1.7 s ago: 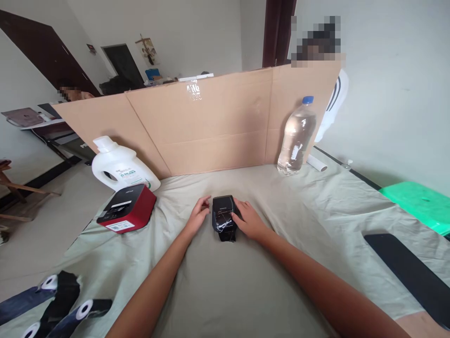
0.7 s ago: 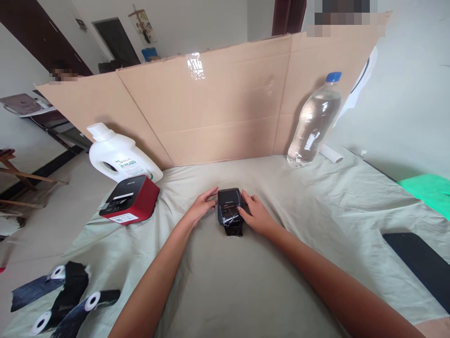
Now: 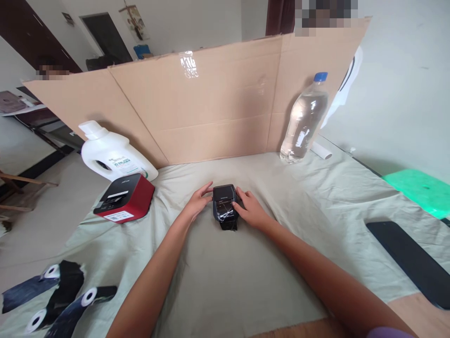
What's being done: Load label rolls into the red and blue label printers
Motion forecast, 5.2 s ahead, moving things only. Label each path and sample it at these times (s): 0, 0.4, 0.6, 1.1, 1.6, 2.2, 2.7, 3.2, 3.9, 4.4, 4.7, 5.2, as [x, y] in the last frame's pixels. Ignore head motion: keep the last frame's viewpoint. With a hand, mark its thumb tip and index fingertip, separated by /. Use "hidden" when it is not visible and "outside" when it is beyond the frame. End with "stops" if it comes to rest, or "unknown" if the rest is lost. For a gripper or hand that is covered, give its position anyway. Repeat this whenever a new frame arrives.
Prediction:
black label roll: [228, 219] [228, 219] [228, 219] [228, 219] [228, 219] [228, 219] [228, 219] [229, 206] [130, 256] [105, 317] [102, 313] [88, 321]
left hand: [212, 200]/[212, 183] [212, 199]/[212, 183] [212, 199]/[213, 183] [213, 200]/[212, 186] [210, 210]/[215, 201] [209, 205]/[216, 200] [212, 188]/[215, 181] [223, 197]/[225, 196] [145, 245]/[136, 256] [120, 307]/[109, 309] [119, 302]/[112, 306] [110, 306]/[88, 300]

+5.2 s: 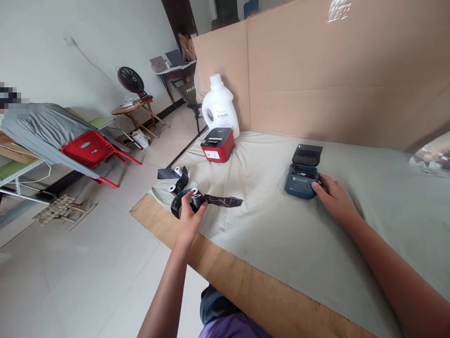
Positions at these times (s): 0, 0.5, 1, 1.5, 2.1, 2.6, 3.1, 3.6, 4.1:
dark blue label printer: [303, 176] [303, 175] [302, 176] [302, 175] [303, 176] [324, 164] [324, 164] [306, 168] [304, 170]
black label roll: [198, 201] [205, 195] [200, 203] stops
black label roll: [193, 192] [193, 192] [193, 192] [193, 192] [194, 193] [275, 175] [313, 183] [307, 180] [304, 184]
left hand: [205, 202]/[195, 192] [212, 198]/[207, 188] [207, 201]/[205, 198] [204, 204]/[196, 194] [191, 195]/[198, 189] [270, 184]/[263, 182] [310, 197]/[304, 172] [305, 199]/[304, 179] [301, 204]/[303, 184]
right hand: [314, 183]/[314, 174] [314, 183]/[313, 174] [314, 184]/[313, 174] [314, 184]/[314, 173] [313, 184]/[313, 175] [309, 180]/[299, 182] [326, 176]/[321, 165] [305, 167]/[296, 162] [309, 159]/[312, 152]

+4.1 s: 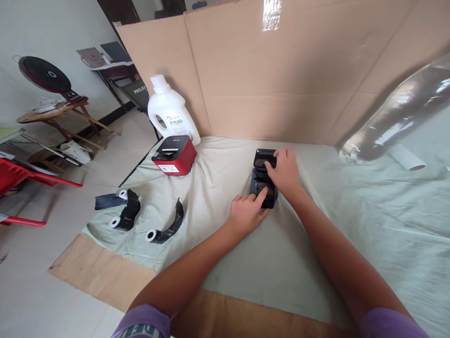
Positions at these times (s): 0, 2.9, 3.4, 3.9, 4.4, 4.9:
dark blue label printer: [263, 177] [384, 187] stops
red label printer: [174, 156] [182, 155] [177, 155] [257, 169] [258, 181] [260, 181]
black label roll: [265, 191] [410, 204] stops
left hand: [267, 209]/[266, 189] [180, 146]/[177, 140] [157, 153]/[165, 155] [237, 172]/[236, 157] [244, 188]/[241, 171] [244, 190]/[243, 184]
right hand: [268, 163]/[269, 156] [271, 174]/[270, 161] [167, 169]/[188, 144] [249, 191]/[279, 154] [255, 204]/[280, 171] [257, 202]/[278, 175]

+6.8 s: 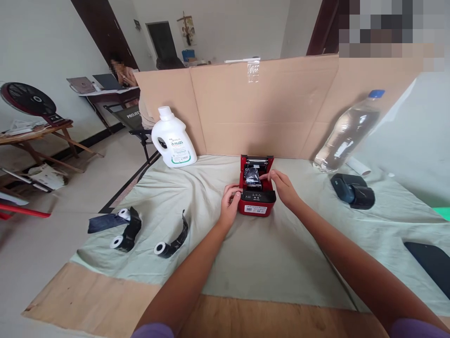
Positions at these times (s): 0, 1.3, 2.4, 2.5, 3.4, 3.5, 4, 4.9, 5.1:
black label roll: [163, 250] [163, 250] [198, 195] [223, 178] [259, 193] [261, 194] [259, 196] [260, 207] [260, 207]
nearly empty black label roll: [252, 177] [184, 182] [174, 194] stops
right hand: [269, 172]/[266, 182] [182, 183]/[182, 182] [199, 196]/[196, 189] [226, 178]/[222, 173] [255, 184]/[254, 181] [257, 179]/[259, 182] [273, 165]/[270, 166] [270, 185]/[266, 170] [270, 185]/[267, 171]

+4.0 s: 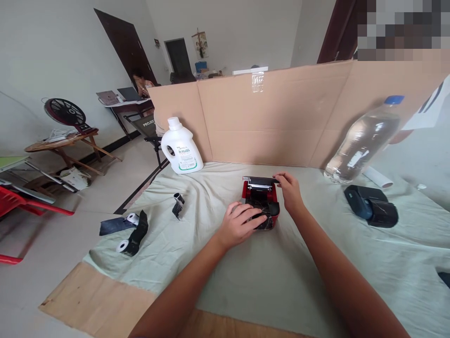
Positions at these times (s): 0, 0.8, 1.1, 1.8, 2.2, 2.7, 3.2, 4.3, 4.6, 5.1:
dark blue label printer: [365, 202] [365, 202] [365, 202] [365, 202] [365, 202] [365, 202] [365, 202] [342, 199] [267, 197] [262, 203]
red label printer: [261, 201] [261, 201] [261, 202] [259, 201] [260, 201] [200, 182] [184, 181] stops
black label roll: [262, 208] [262, 221] [262, 221] [262, 221] [262, 221] [194, 195] [178, 192] stops
black label roll: [383, 214] [383, 214] [383, 214] [383, 214] [383, 214] hidden hidden hidden hidden [265, 221]
nearly empty black label roll: [179, 201] [179, 201] [179, 201] [155, 225] stops
left hand: [253, 222]/[266, 219] [251, 217]/[247, 198] [230, 201]/[230, 191] [155, 224]/[152, 218] [235, 200]/[233, 190] [190, 177]/[192, 173] [173, 175]/[173, 173] [272, 262]/[280, 244] [273, 268]/[283, 256] [280, 291]/[294, 277]
right hand: [277, 176]/[274, 176] [274, 197]/[271, 180] [274, 196]/[272, 182] [273, 196]/[272, 183] [272, 216]/[273, 191] [203, 198]/[214, 169] unknown

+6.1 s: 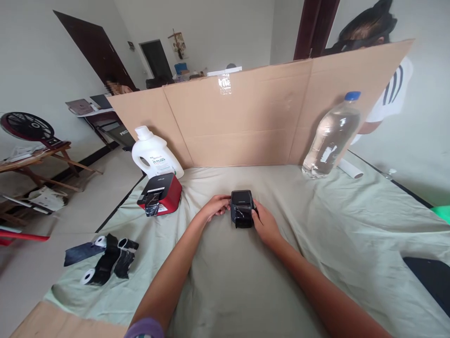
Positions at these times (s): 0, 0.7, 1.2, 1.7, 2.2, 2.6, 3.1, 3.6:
black label roll: [243, 219] [243, 219] [243, 219] [243, 219] [243, 219] [251, 200] [253, 196] [132, 270]
left hand: [230, 204]/[234, 199] [231, 203]/[234, 199] [232, 203]/[234, 199] [230, 205]/[233, 195] [235, 186]/[232, 196] [240, 196]/[237, 195] [233, 198]/[234, 194] [146, 264]/[133, 277]

